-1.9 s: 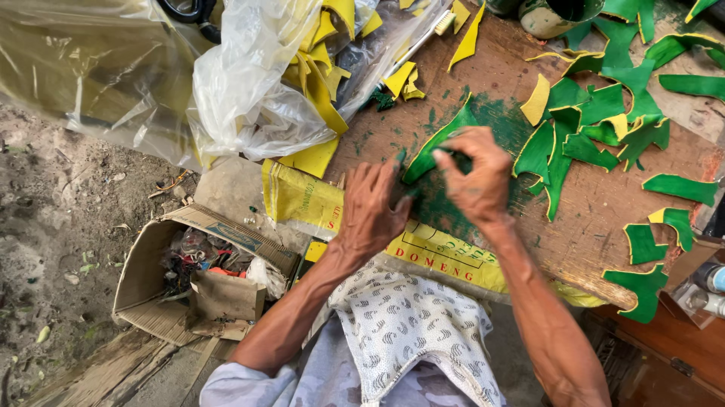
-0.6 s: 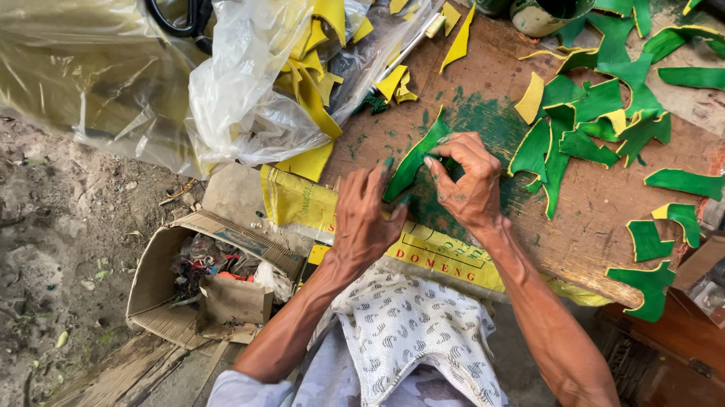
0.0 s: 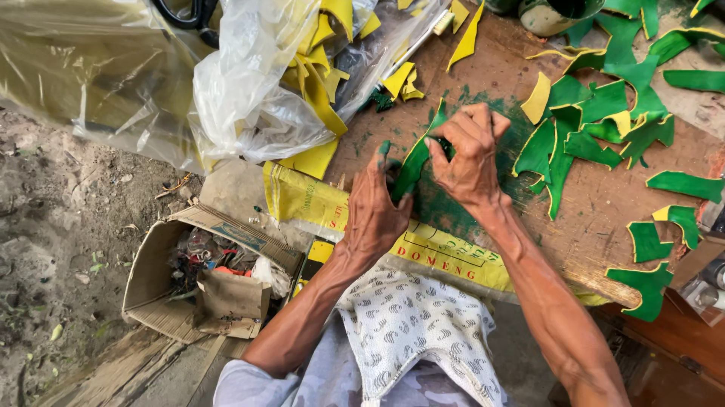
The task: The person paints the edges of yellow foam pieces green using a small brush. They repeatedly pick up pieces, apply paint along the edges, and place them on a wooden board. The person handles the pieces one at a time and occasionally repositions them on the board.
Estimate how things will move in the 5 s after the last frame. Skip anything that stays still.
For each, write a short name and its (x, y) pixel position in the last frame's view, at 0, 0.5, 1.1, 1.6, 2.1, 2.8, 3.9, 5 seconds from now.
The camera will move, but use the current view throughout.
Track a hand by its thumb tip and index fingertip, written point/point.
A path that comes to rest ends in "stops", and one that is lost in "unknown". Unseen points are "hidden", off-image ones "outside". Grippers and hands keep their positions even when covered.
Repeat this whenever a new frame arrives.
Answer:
long curved green foam piece: (417, 156) (416, 167) (412, 172) (416, 169) (422, 167) (420, 168) (417, 172) (398, 194)
small green paint dauber: (443, 147) (457, 167) (442, 152) (446, 177) (464, 172) (456, 183) (465, 182) (424, 184)
left hand: (406, 198)/(381, 147) (401, 217)/(386, 156) (401, 218)/(388, 164) (401, 216)/(388, 162) (401, 218)/(387, 164) (399, 220)/(404, 166) (394, 221)/(389, 162) (393, 221)/(377, 148)
right hand: (418, 154)/(425, 150) (439, 161)/(444, 156) (426, 145)/(435, 146) (433, 168)/(439, 164) (447, 165)/(454, 166) (442, 179)/(448, 172) (443, 175)/(451, 172) (413, 171)/(420, 166)

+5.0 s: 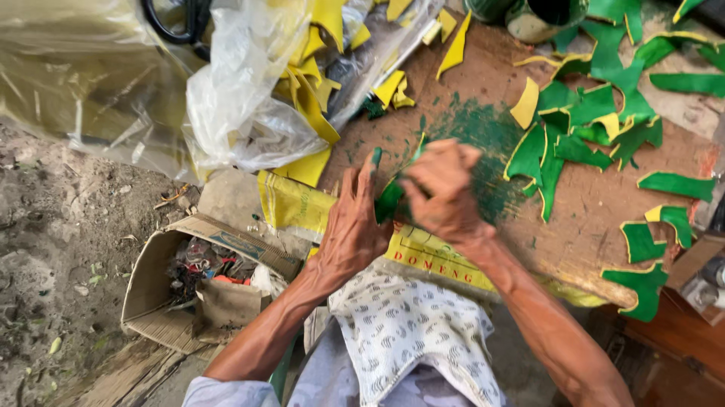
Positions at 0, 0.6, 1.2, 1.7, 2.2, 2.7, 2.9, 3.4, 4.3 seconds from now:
long curved green foam piece: (392, 196) (459, 144) (440, 158) (438, 160) (445, 146) (457, 133) (429, 164) (443, 155) (430, 146)
small green paint dauber: (417, 185) (499, 165) (465, 165) (462, 169) (460, 173) (430, 181) (459, 153) (445, 165) (421, 184)
left hand: (387, 222)/(369, 150) (390, 194)/(388, 151) (398, 195)/(395, 145) (397, 198)/(395, 149) (403, 202)/(398, 159) (401, 196)/(391, 138) (397, 197)/(390, 139) (397, 199)/(390, 144) (392, 200)/(366, 157)
right hand: (406, 173)/(413, 167) (479, 163)/(488, 159) (430, 155)/(440, 154) (448, 145)/(455, 150) (450, 173)/(456, 165) (428, 169)/(433, 162) (432, 152)/(442, 150) (462, 128)/(470, 122) (409, 185)/(415, 179)

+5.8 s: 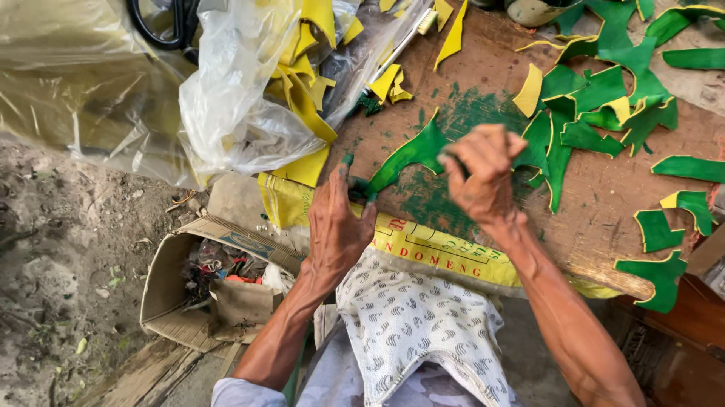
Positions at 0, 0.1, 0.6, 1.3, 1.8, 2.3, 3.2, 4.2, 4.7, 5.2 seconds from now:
long curved green foam piece: (415, 151) (415, 152) (429, 139) (477, 82) (454, 40) stops
branched green foam piece: (650, 120) (650, 120) (650, 120) (650, 120) (650, 120) (650, 120) (642, 119) (432, 159) (436, 157) (431, 152)
small green paint dauber: (458, 165) (517, 141) (517, 160) (580, 187) (660, 214) (623, 218) (625, 222) (456, 159) (608, 58) outside
left hand: (371, 206)/(348, 164) (370, 204)/(346, 162) (359, 167)/(373, 119) (460, 98)/(472, 48) (503, 133)/(514, 118) (542, 152)/(571, 136) (620, 128)/(637, 111) (402, 168)/(403, 148) (400, 164)/(403, 146) (391, 164)/(394, 144)
right hand: (447, 152)/(454, 152) (491, 128)/(502, 128) (509, 156)/(519, 157) (576, 184)/(587, 184) (658, 216)/(671, 215) (627, 219)/(635, 218) (622, 222)/(632, 219) (458, 166)/(458, 157) (601, 67)/(614, 52) outside

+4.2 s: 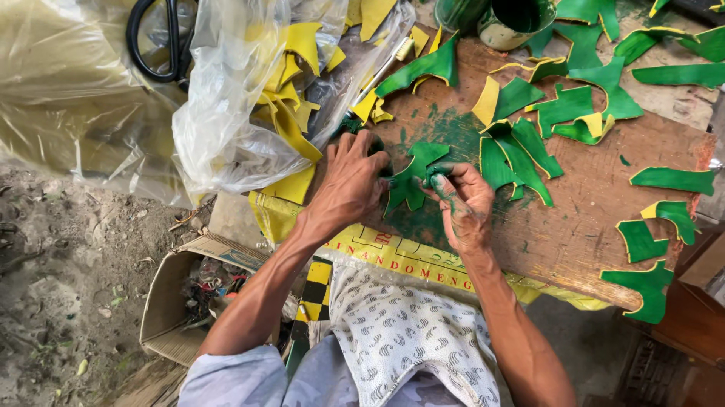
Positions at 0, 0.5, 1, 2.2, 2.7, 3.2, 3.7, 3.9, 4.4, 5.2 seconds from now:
branched green foam piece: (412, 175) (417, 173) (412, 167) (416, 167) (417, 153) (411, 158) (411, 181) (402, 179) (404, 175) (406, 174)
small green paint dauber: (436, 174) (569, 74) (522, 8) (522, 7) (512, 59) (441, 170) (449, 169) (438, 172) (438, 171) (422, 207)
left hand: (384, 185)/(384, 166) (383, 181)/(385, 164) (374, 182)/(376, 162) (379, 181)/(384, 162) (384, 171)/(387, 159) (373, 180)/(377, 164) (380, 163)/(393, 155) (375, 155)/(398, 121) (375, 184)/(381, 171) (372, 184)/(383, 172)
right hand: (438, 180)/(439, 172) (563, 82)/(574, 68) (527, 16)/(524, 6) (528, 14)/(518, 1) (498, 61)/(505, 52) (435, 170)/(437, 162) (447, 172)/(450, 163) (437, 180)/(439, 171) (435, 180)/(438, 170) (417, 203)/(419, 195)

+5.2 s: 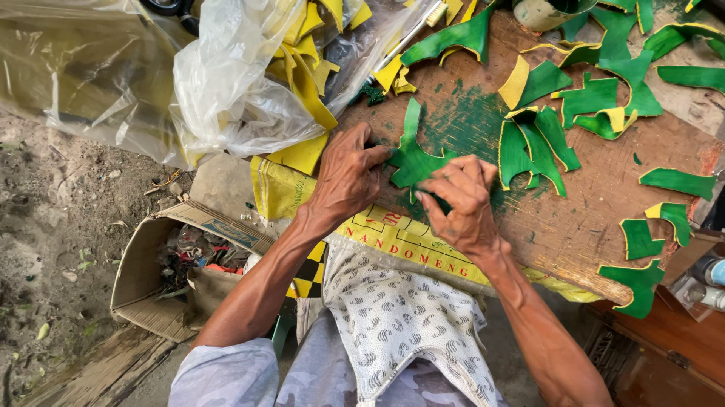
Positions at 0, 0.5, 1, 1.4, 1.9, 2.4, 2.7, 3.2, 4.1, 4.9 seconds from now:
small green paint dauber: (428, 197) (437, 189) (458, 175) (456, 188) (473, 195) (481, 186) (455, 209) (451, 206) (436, 204) (463, 173)
left hand: (377, 167)/(390, 155) (383, 169)/(391, 155) (381, 169)/(390, 154) (381, 169)/(390, 154) (381, 171)/(388, 155) (381, 167)/(391, 152) (386, 154)/(402, 144) (384, 156)/(401, 143) (381, 174)/(389, 160) (383, 175)/(390, 161)
right hand: (423, 192)/(427, 183) (431, 180)/(436, 175) (448, 173)/(455, 168) (452, 176)/(456, 172) (459, 189)/(467, 184) (466, 185)/(473, 180) (453, 204)/(454, 201) (441, 198)/(445, 196) (424, 201)/(429, 196) (436, 170)/(444, 168)

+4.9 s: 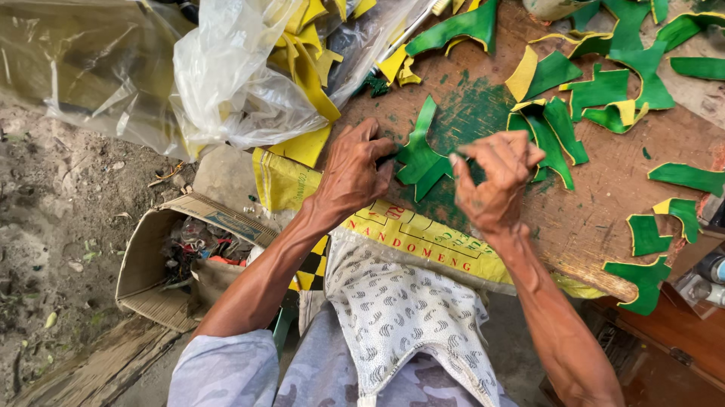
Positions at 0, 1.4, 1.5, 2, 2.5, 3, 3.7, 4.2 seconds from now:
branched green foam piece: (421, 158) (423, 165) (420, 165) (409, 158) (413, 157) (422, 159) (401, 176) (399, 172)
small green paint dauber: (467, 165) (478, 145) (465, 158) (427, 159) (432, 154) (466, 135) (431, 133) (446, 113)
left hand: (385, 166)/(393, 152) (384, 169)/(393, 157) (381, 168)/(395, 158) (378, 176)/(387, 155) (378, 172)/(376, 150) (371, 166)/(376, 145) (368, 139)/(382, 124) (359, 160)/(379, 142)
right hand: (439, 162)/(447, 160) (456, 136)/(464, 135) (454, 153)/(461, 149) (418, 159)/(422, 153) (411, 159)/(416, 155) (443, 132)/(451, 127) (422, 140)/(426, 131) (437, 115)/(445, 111)

